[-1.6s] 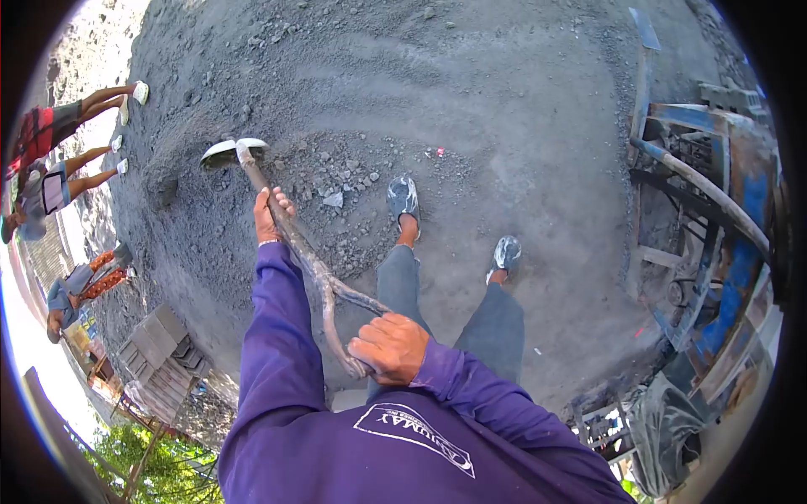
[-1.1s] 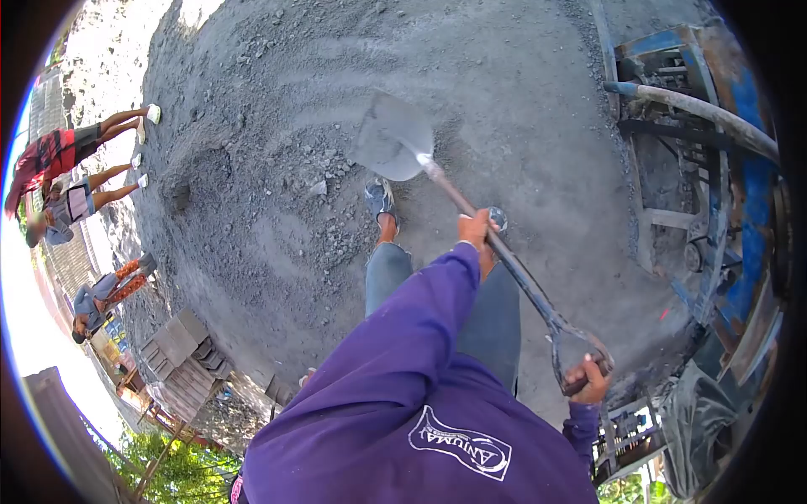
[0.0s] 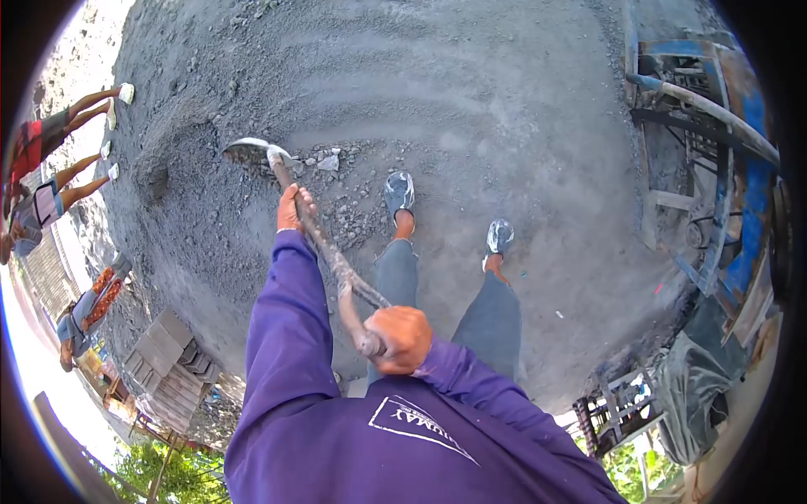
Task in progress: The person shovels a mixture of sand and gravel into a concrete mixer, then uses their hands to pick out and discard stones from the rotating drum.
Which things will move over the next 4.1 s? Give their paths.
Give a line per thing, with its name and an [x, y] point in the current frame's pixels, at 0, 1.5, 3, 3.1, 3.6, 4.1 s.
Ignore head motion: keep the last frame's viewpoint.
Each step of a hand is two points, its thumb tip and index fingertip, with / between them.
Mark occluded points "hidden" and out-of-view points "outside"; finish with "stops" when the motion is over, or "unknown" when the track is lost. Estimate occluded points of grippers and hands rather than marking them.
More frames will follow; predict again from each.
metal shovel with D-handle: [311, 231] [304, 255] [342, 305] [303, 318] [320, 382] [499, 357]
left hand: [295, 185]/[300, 190] [290, 208]/[293, 211] [337, 259]/[338, 260] [286, 262]/[290, 264] [289, 362]/[294, 352] [506, 351]/[504, 350]
right hand: [367, 347]/[373, 335] [351, 347]/[361, 341] [388, 389]/[396, 387] [347, 399]/[352, 395] [431, 416]/[432, 412] [549, 446]/[551, 444]

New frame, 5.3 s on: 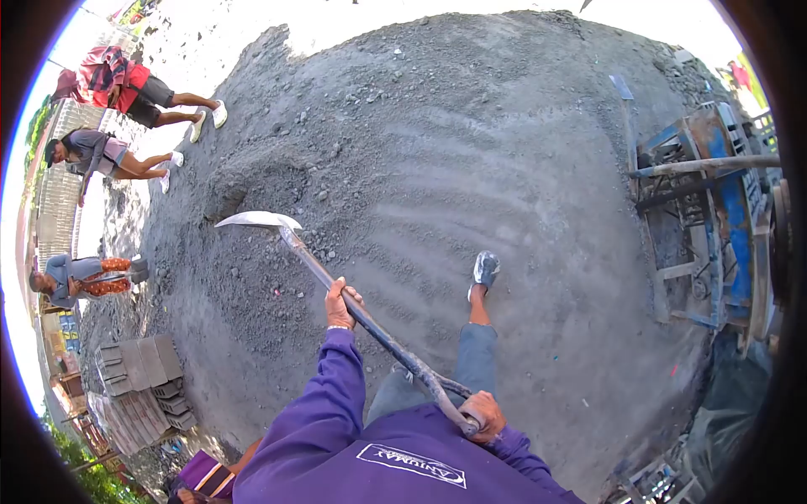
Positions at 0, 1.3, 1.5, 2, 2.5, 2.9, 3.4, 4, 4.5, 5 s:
metal shovel with D-handle: [353, 306] [463, 58] [460, 61] [445, 73] [442, 57] [345, 33] [442, 77] [384, 66] [355, 61] [463, 92]
left hand: [340, 278]/[343, 283] [469, 67]/[471, 73] [467, 71]/[469, 77] [443, 85]/[443, 89] [446, 66]/[448, 69] [330, 48]/[330, 52] [447, 90]/[449, 94] [388, 76]/[390, 80] [342, 76]/[343, 80] [467, 96]/[470, 101]
right hand: [458, 422]/[461, 415] [521, 29]/[522, 29] [515, 31]/[517, 32] [524, 73]/[530, 77] [496, 37]/[496, 36] [368, 14]/[376, 13] [530, 46]/[535, 49] [428, 33]/[429, 34] [423, 51]/[428, 47] [548, 42]/[547, 40]

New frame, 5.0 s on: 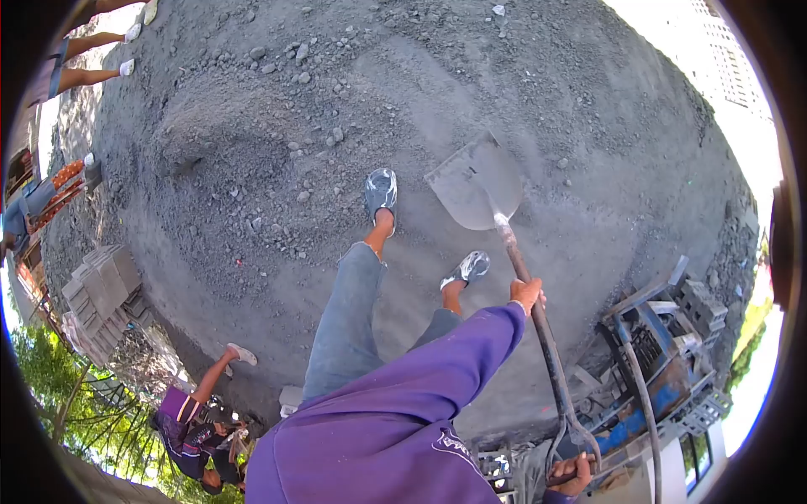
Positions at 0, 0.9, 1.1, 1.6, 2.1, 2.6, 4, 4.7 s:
metal shovel with D-handle: [532, 302] [322, 304] [397, 319] [487, 323] [340, 269] [318, 365] [271, 373] [438, 392]
left hand: [537, 278]/[534, 283] [286, 252]/[298, 254] [374, 257]/[370, 247] [496, 302]/[492, 305] [340, 220]/[341, 224] [293, 328]/[291, 324] [245, 323]/[254, 327] [410, 422]/[424, 405]
right hand: [585, 455]/[584, 459] [456, 417]/[460, 410] [499, 430]/[508, 421] [539, 458]/[541, 464] [422, 417]/[434, 418] [442, 428]/[449, 423] [382, 456]/[383, 456] [494, 439]/[492, 434]

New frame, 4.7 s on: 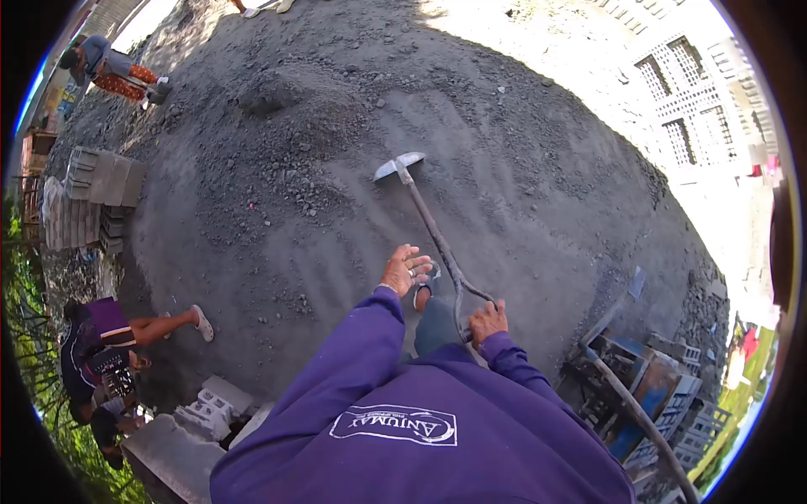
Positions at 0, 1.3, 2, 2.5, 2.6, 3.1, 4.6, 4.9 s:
metal shovel with D-handle: [431, 229] [390, 248] [417, 193] [384, 207] [379, 209] [381, 191] [237, 374] [247, 411]
left hand: [403, 244]/[415, 250] [356, 462]/[358, 456] outside [439, 500]/[434, 497] [435, 494]/[431, 492] [393, 496]/[376, 490] [338, 462]/[340, 456] [334, 474]/[338, 468]
right hand: [479, 329]/[476, 328] [351, 377]/[347, 358] [391, 266]/[395, 236] [305, 334]/[302, 301] [297, 342]/[293, 311] [273, 293]/[274, 274] [211, 472]/[203, 470] [213, 491]/[207, 490]

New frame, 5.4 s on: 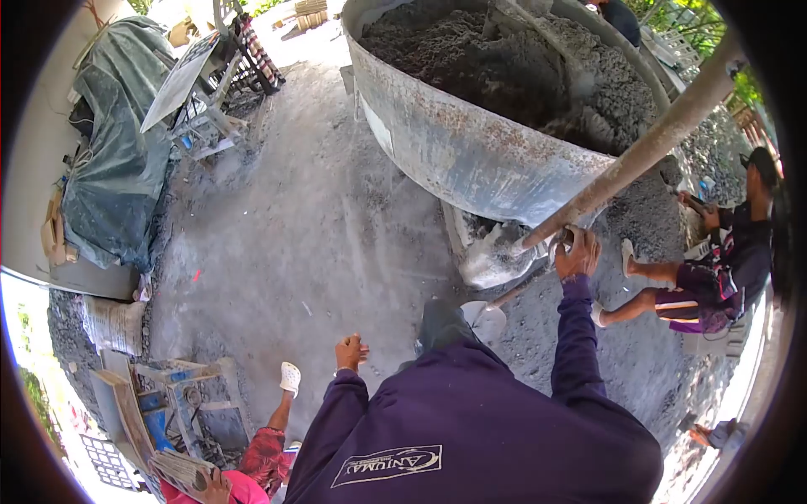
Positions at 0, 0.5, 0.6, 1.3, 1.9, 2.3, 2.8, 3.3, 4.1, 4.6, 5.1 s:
metal shovel with D-handle: [507, 297] [526, 224] [531, 219] [501, 329] [501, 329] [501, 329] [501, 329] [501, 329] [501, 329] [501, 329] hidden
rounded gray stone: hidden hidden [501, 157] [501, 157] [501, 157] [469, 149] [447, 108] [419, 61] outside outside outside
left hand: [356, 333]/[360, 338] [342, 242]/[344, 250] [316, 174]/[320, 180] [443, 16]/[443, 17] [477, 142]/[508, 143] [446, 134]/[470, 139] [418, 61]/[420, 80] [406, 45]/[418, 57] outside outside outside
right hand: [564, 244]/[572, 227] [567, 205]/[574, 215] [569, 212]/[577, 221] [547, 101]/[551, 109] [533, 106]/[544, 113] [524, 106]/[535, 112] [498, 83]/[510, 90] [477, 70]/[490, 76] [475, 48]/[485, 52] outside/[423, 2] [416, 3]/[421, 7]

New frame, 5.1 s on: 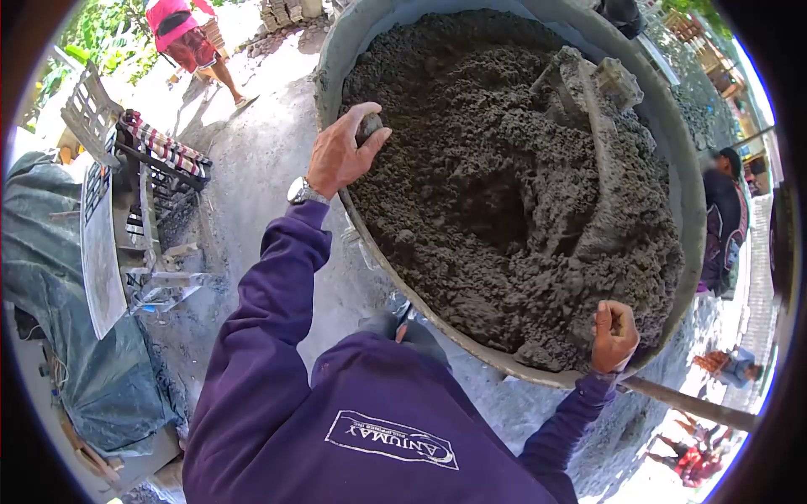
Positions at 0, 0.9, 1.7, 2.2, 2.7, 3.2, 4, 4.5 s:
rounded gray stone: [368, 129] [350, 31] [405, 61] [459, 151] [494, 223] [497, 239] [503, 275] [527, 336]
rough cement-coated stone: hidden hidden [525, 253] [571, 354] [568, 352] hidden hidden hidden
oval gray stone: hidden hidden hidden hidden [548, 342] [505, 333] [545, 312] [525, 364]
left hand: [389, 132]/[375, 108] [363, 60]/[364, 41] [399, 82]/[399, 78] [448, 244]/[461, 240] [461, 224]/[469, 192] [441, 246]/[456, 238] [452, 278]/[468, 265] [474, 341]/[491, 326]
right hand: [604, 305]/[606, 307] [425, 66]/[429, 52] [515, 258]/[531, 244] [566, 355]/[586, 345] [569, 350]/[577, 348] [508, 345]/[509, 320] [548, 323]/[540, 314] [506, 369]/[520, 349]

